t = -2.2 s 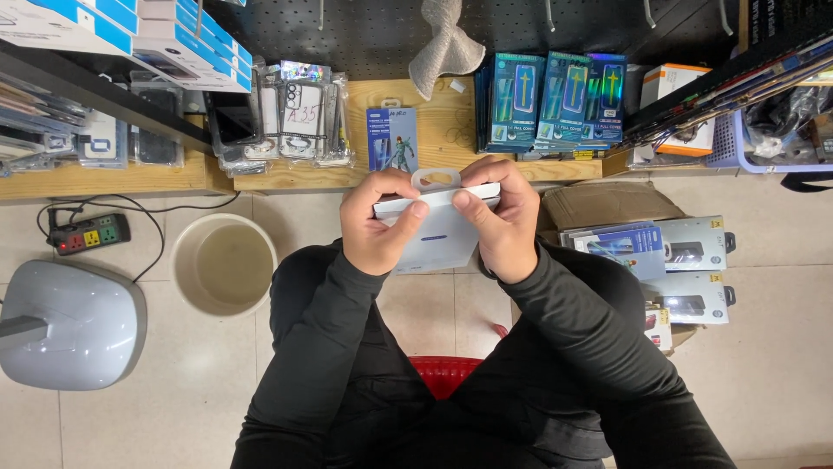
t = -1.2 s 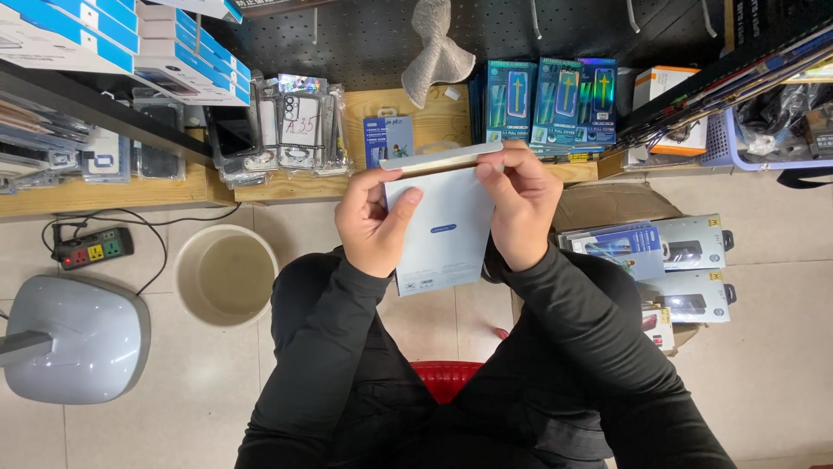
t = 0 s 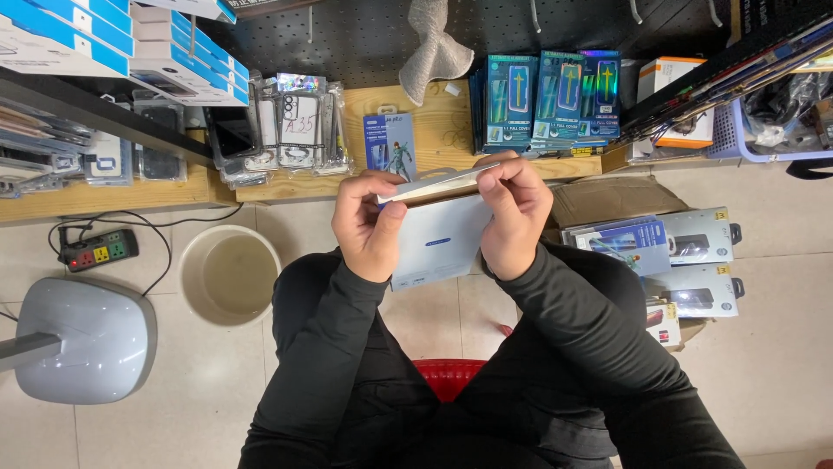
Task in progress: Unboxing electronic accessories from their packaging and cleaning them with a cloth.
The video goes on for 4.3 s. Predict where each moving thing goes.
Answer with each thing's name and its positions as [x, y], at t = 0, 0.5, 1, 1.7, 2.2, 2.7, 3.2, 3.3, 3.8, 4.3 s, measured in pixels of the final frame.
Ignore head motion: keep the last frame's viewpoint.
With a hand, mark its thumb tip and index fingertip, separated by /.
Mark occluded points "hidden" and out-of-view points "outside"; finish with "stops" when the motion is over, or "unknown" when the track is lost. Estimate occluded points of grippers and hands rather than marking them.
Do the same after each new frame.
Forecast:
blue screen protector box marked 13 PRO-14: [436, 232] [436, 233] [437, 236] [435, 241] [432, 241] [436, 242] [437, 230] [436, 230] [461, 207] [459, 241]
left hand: [397, 198]/[388, 194] [390, 193]/[385, 189] [409, 200]/[410, 197] [399, 194]/[405, 192] [405, 208]/[406, 210] [437, 217]/[412, 218] [394, 188]/[397, 186] [386, 194]/[390, 190] [440, 226]/[435, 153] [464, 290]/[484, 181]
right hand: [487, 176]/[485, 189] [491, 177]/[494, 159] [486, 195]/[472, 182] [460, 185]/[464, 184] [445, 204]/[467, 204] [437, 211]/[468, 215] [444, 188]/[469, 190] [439, 191]/[462, 194] [492, 148]/[521, 147] [505, 205]/[507, 167]

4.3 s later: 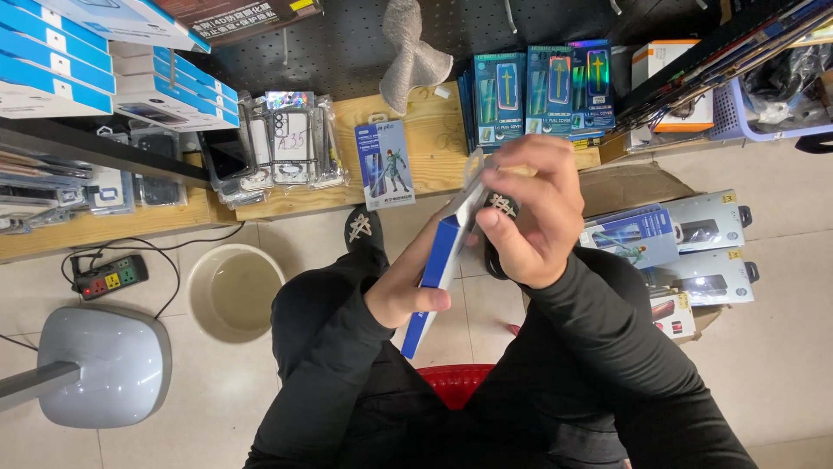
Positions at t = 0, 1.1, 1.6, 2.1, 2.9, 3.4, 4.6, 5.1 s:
blue screen protector box marked 13 PRO-14: [442, 254] [442, 285] [425, 269] [427, 248] [441, 236] [469, 201] [637, 241] [634, 237]
left hand: [452, 303]/[469, 188] [446, 316]/[496, 244] [435, 290]/[478, 227] [438, 299]/[451, 181] [452, 301]/[446, 182] [504, 208]/[458, 144] [513, 270]/[515, 233] [503, 249]/[487, 224]
right hand: [483, 217]/[484, 177] [495, 245]/[474, 233] [481, 244]/[461, 217] [451, 240]/[444, 216] [489, 199]/[467, 186] [463, 254]/[463, 223] [619, 258]/[630, 272] [645, 175]/[645, 162]

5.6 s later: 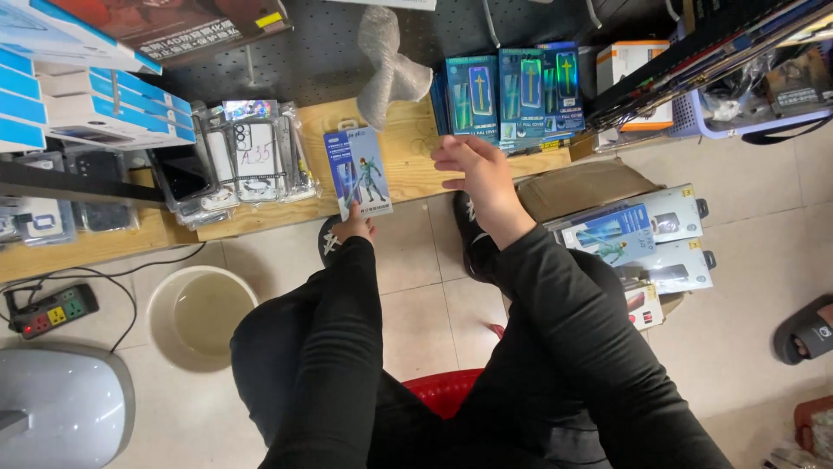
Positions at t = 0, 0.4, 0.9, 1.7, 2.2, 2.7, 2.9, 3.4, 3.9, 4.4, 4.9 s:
blue screen protector box marked 14 PRO: [358, 172] [362, 173] [437, 217] [423, 245] [385, 229] [442, 285] [452, 279] [367, 241] [408, 257] [450, 278] [415, 255]
grey cleaning cloth: [389, 72] [396, 76] [574, 166] [465, 201] [403, 306] [447, 249] [477, 223] [480, 222] [410, 268] [480, 168] [416, 249]
left hand: [357, 200]/[347, 221] [363, 212]/[359, 215] [449, 293]/[422, 259] [384, 233]/[420, 206] [319, 231]/[372, 186] [397, 252]/[435, 236] [413, 256]/[457, 241] [314, 239]/[360, 179] [360, 241]/[400, 214] [401, 257]/[451, 233] [368, 243]/[410, 200]
right hand: [446, 139]/[440, 144] [414, 70]/[414, 61] [546, 176]/[551, 169] [429, 243]/[458, 234] [358, 387]/[327, 323] [408, 306]/[390, 225] [441, 269]/[437, 186] [493, 222]/[452, 186] [386, 334]/[376, 259] [494, 186]/[493, 128] [384, 330]/[360, 252]

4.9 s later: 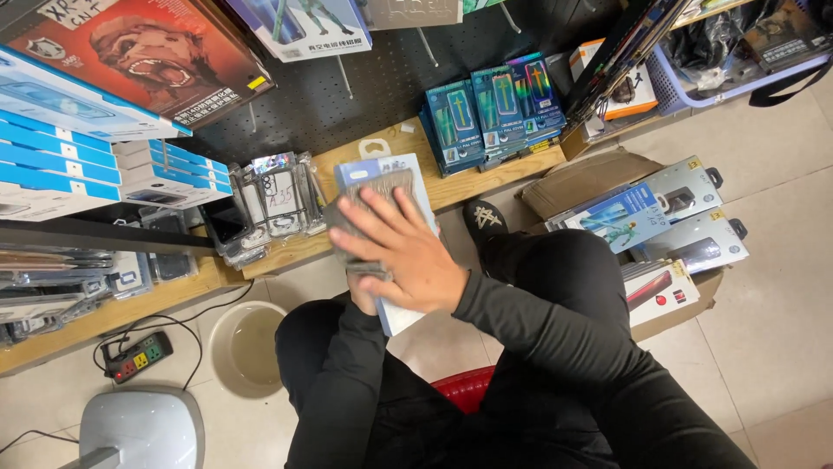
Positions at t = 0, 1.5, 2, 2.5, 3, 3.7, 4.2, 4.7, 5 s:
blue screen protector box marked 14 PRO: [391, 241] [413, 249] [378, 221] [415, 247] [384, 220] [407, 233] [300, 197] [406, 220] [421, 232]
grey cleaning cloth: [371, 224] [435, 152] [376, 259] [417, 160] [432, 162] [443, 153] [392, 252] [444, 157] [449, 147]
left hand: [347, 234]/[381, 197] [385, 252]/[407, 208] [341, 225]/[378, 189] [369, 236]/[407, 205] [351, 220]/[358, 198] [378, 215]/[380, 204] [266, 203]/[277, 186] [377, 212]/[373, 202] [369, 211]/[407, 203]
right hand: [355, 292]/[328, 232] [453, 159]/[439, 122] [373, 308]/[345, 259] [416, 185]/[412, 133] [451, 148]/[416, 120] [452, 176]/[432, 127] [408, 271]/[373, 244] [461, 164]/[430, 130] [472, 148]/[445, 122]

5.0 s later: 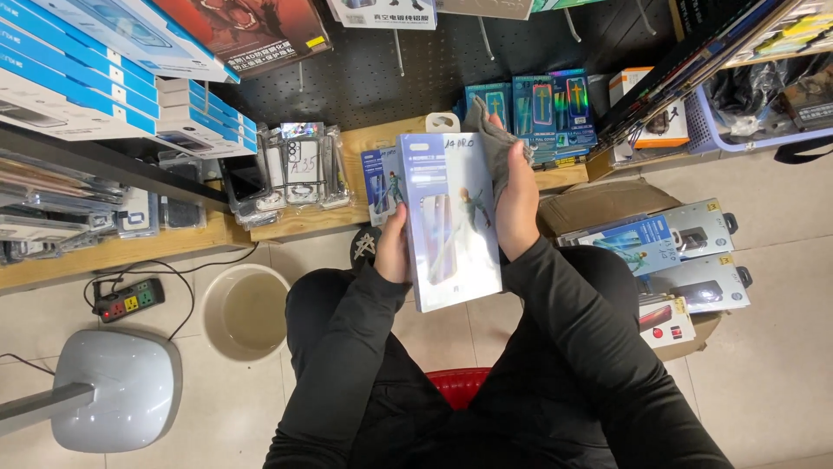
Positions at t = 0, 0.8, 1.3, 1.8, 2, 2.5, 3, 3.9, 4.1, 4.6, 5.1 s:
blue screen protector box marked 14 PRO: [450, 219] [438, 240] [406, 195] [450, 237] [458, 238] [399, 177] [396, 190] [368, 186] [340, 185] [344, 184] [360, 185]
grey cleaning cloth: [493, 141] [449, 174] [436, 216] [464, 164] [476, 158] [412, 270] [447, 210] [400, 245] [383, 268] [466, 228] [418, 257]
left hand: [405, 188]/[441, 188] [413, 204]/[454, 195] [375, 175]/[394, 166] [444, 204]/[415, 184] [455, 205]/[428, 184] [388, 174]/[395, 185] [379, 168]/[387, 190] [339, 177]/[355, 199] [311, 174]/[329, 192] [319, 186]/[304, 184] [306, 184]/[349, 152]
right hand: [518, 145]/[493, 116] [423, 232]/[417, 168] [450, 242]/[406, 188] [490, 181]/[453, 147] [498, 174]/[468, 137] [457, 313]/[404, 276] [458, 261]/[431, 200] [390, 290]/[383, 238] [386, 312]/[369, 266] [487, 187]/[482, 202] [413, 318]/[383, 260]

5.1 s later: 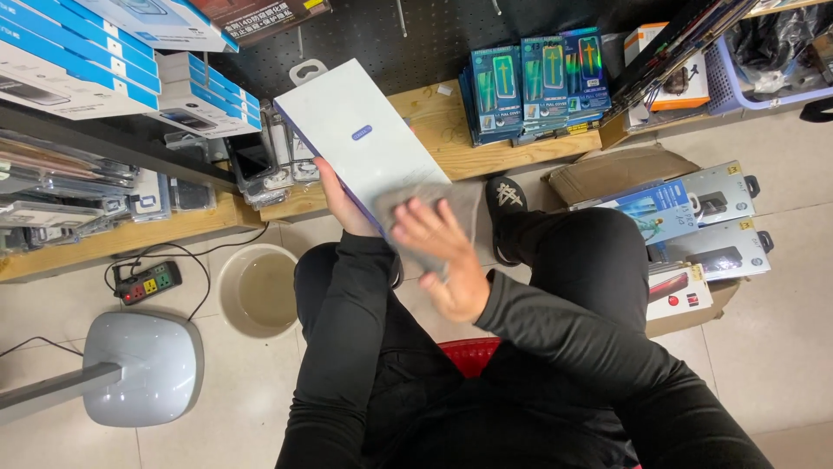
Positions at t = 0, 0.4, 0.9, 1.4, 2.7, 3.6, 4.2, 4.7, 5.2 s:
blue screen protector box marked 14 PRO: [366, 152] [374, 176] [345, 155] [462, 214] [470, 226] [464, 214] [471, 221] [464, 220] [475, 229]
grey cleaning cloth: [427, 221] [408, 215] [434, 192] [482, 129] [522, 118] [516, 206] [524, 175] [508, 171] [521, 169]
left hand: [311, 151]/[353, 118] [308, 149]/[345, 118] [313, 156]/[338, 124] [459, 205]/[482, 176] [452, 235]/[469, 168] [460, 288]/[465, 183] [462, 294]/[473, 192] [463, 285]/[463, 183] [464, 296]/[483, 193]
right hand: [423, 282]/[392, 226] [394, 271]/[381, 231] [442, 241]/[416, 191] [464, 184]/[464, 116] [524, 154]/[525, 93] [543, 229]/[491, 198] [554, 195]/[499, 167] [571, 198]/[486, 148] [561, 195]/[508, 132]

